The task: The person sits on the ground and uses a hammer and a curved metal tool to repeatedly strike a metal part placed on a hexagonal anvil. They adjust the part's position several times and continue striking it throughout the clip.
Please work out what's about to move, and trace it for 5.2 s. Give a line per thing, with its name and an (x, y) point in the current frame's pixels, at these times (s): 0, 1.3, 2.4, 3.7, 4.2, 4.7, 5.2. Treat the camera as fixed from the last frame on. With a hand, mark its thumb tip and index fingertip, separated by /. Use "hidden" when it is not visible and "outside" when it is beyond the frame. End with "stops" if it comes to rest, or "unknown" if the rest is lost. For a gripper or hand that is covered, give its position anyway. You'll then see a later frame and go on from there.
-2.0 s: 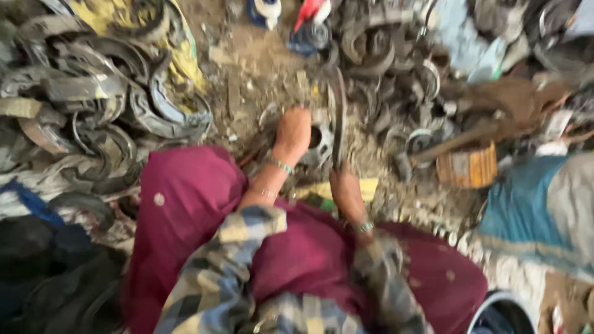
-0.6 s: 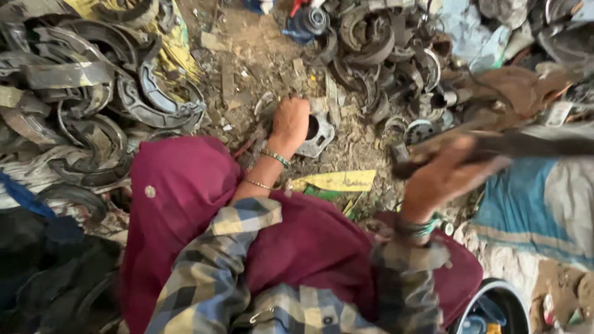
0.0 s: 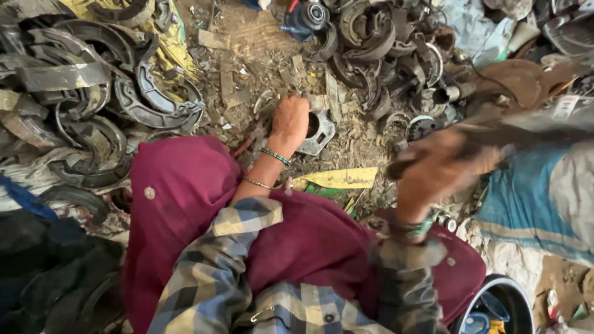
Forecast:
curved metal blade tool: (529, 130) (529, 178) (518, 141) (466, 161) (531, 170) (510, 107) (392, 76)
right hand: (449, 148)/(454, 138) (423, 146)/(437, 141) (412, 146)/(420, 137) (374, 145)/(387, 136) (432, 155)/(435, 146) (402, 145)/(410, 139) (359, 143)/(371, 138)

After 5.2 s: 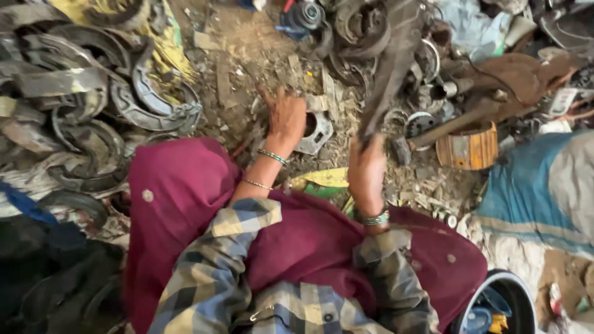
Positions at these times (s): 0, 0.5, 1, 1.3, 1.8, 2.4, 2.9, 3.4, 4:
curved metal blade tool: (388, 74) (349, 97) (335, 101) (523, 131) (452, 90) (503, 86) (409, 81) (388, 83) (395, 84)
right hand: (356, 142)/(368, 136) (340, 150)/(351, 141) (334, 154)/(341, 143) (419, 142)/(431, 132) (387, 139)/(394, 138) (401, 139)/(414, 133) (368, 143)/(377, 139) (351, 146)/(364, 141) (357, 145)/(365, 141)

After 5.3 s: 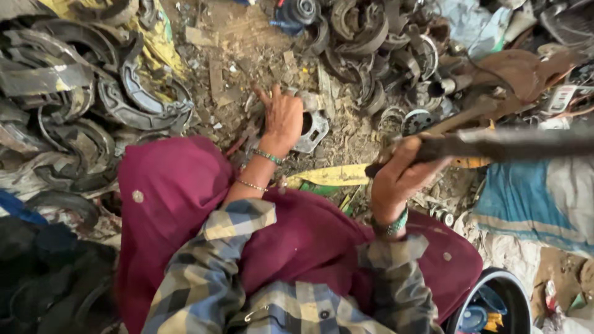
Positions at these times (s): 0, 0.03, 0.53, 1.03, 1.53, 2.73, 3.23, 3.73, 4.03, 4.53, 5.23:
curved metal blade tool: (520, 145) (519, 163) (510, 126) (426, 84) (372, 81) (322, 111) (317, 112) (314, 117) stops
curved metal brake shoe: (305, 101) (305, 101) (304, 101) (305, 101) (305, 99) (293, 93) (285, 97) stops
left hand: (295, 105)/(295, 111) (295, 105)/(295, 111) (294, 105)/(293, 107) (293, 103)/(293, 106) (292, 103)/(293, 107) (290, 98)/(282, 97) (281, 113)/(275, 95) (281, 120)/(271, 103) (286, 118)/(278, 106) (283, 114)/(273, 109) (299, 122)/(300, 90)
right hand: (406, 149)/(418, 140) (394, 148)/(406, 140) (404, 141)/(411, 135) (375, 138)/(384, 131) (346, 147)/(357, 138) (309, 150)/(321, 148) (305, 156)/(316, 153) (302, 166)/(316, 158) stops

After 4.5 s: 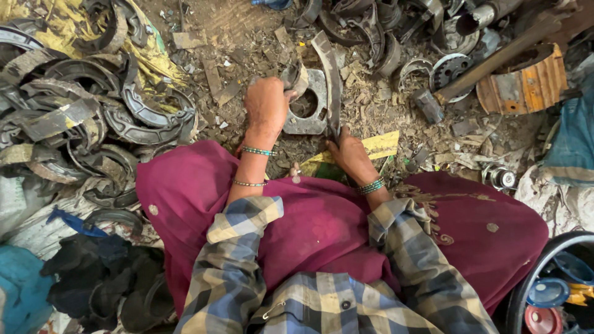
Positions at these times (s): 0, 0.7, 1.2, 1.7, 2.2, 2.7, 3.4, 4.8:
curved metal blade tool: (333, 87) (333, 88) (333, 88) (334, 88) (334, 87) (335, 98) (337, 79) (550, 121)
curved metal brake shoe: (294, 79) (296, 78) (260, 52) (283, 69) (293, 68) (298, 65) (311, 70) (318, 72)
left hand: (296, 94)/(285, 90) (316, 97)/(309, 63) (276, 54)/(244, 30) (277, 59)/(265, 60) (287, 56)/(281, 64) (287, 56)/(285, 69) (304, 58)/(299, 71) (314, 61)/(305, 75)
right hand: (329, 142)/(343, 128) (328, 142)/(342, 130) (328, 142)/(342, 131) (328, 141)/(343, 127) (328, 139)/(343, 131) (336, 133)/(329, 136) (335, 150)/(346, 134) (382, 137)/(391, 123)

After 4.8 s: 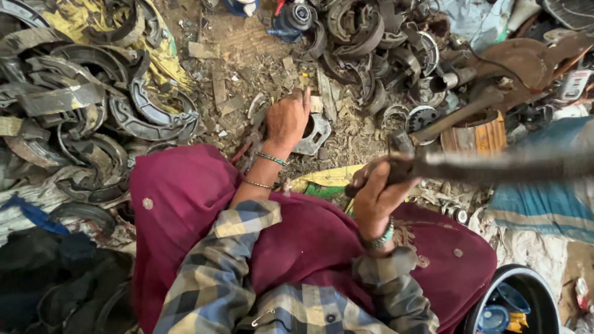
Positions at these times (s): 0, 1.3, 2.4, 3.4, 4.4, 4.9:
curved metal blade tool: (497, 167) (461, 102) (368, 107) (347, 133) (341, 127) (340, 128)
curved metal brake shoe: (311, 103) (311, 103) (318, 120) (328, 138) stops
left hand: (309, 92)/(298, 103) (309, 90)/(302, 103) (322, 105)/(310, 123) (332, 128)/(319, 144) (333, 125)/(319, 139) (336, 125)/(320, 139)
right hand: (365, 165)/(373, 155) (366, 164)/(369, 157) (345, 177)/(349, 175) (335, 181)/(344, 174) (339, 177)/(348, 173) (344, 179)/(354, 171)

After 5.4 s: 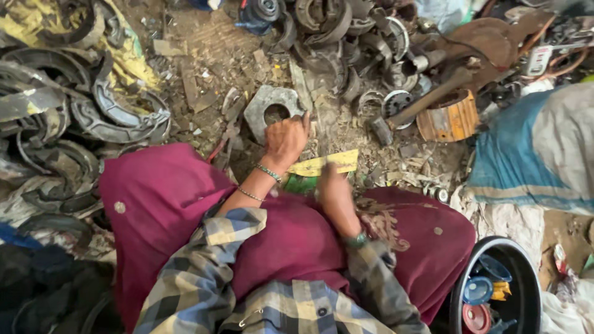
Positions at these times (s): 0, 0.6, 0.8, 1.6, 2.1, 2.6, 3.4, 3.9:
curved metal blade tool: (325, 116) (325, 121) (451, 113) (316, 124) (339, 105) (422, 112) (390, 109) (372, 104)
left hand: (314, 116)/(300, 133) (313, 120)/(299, 138) (308, 116)/(295, 134) (304, 111)/(293, 131) (300, 110)/(289, 127) (302, 113)/(290, 129) (301, 114)/(288, 130) (297, 112)/(284, 130)
right hand: (338, 169)/(344, 167) (322, 172)/(330, 165) (365, 174)/(369, 168) (327, 168)/(331, 165) (327, 166)/(333, 159) (346, 168)/(348, 162) (347, 167)/(349, 165) (342, 164)/(347, 162)

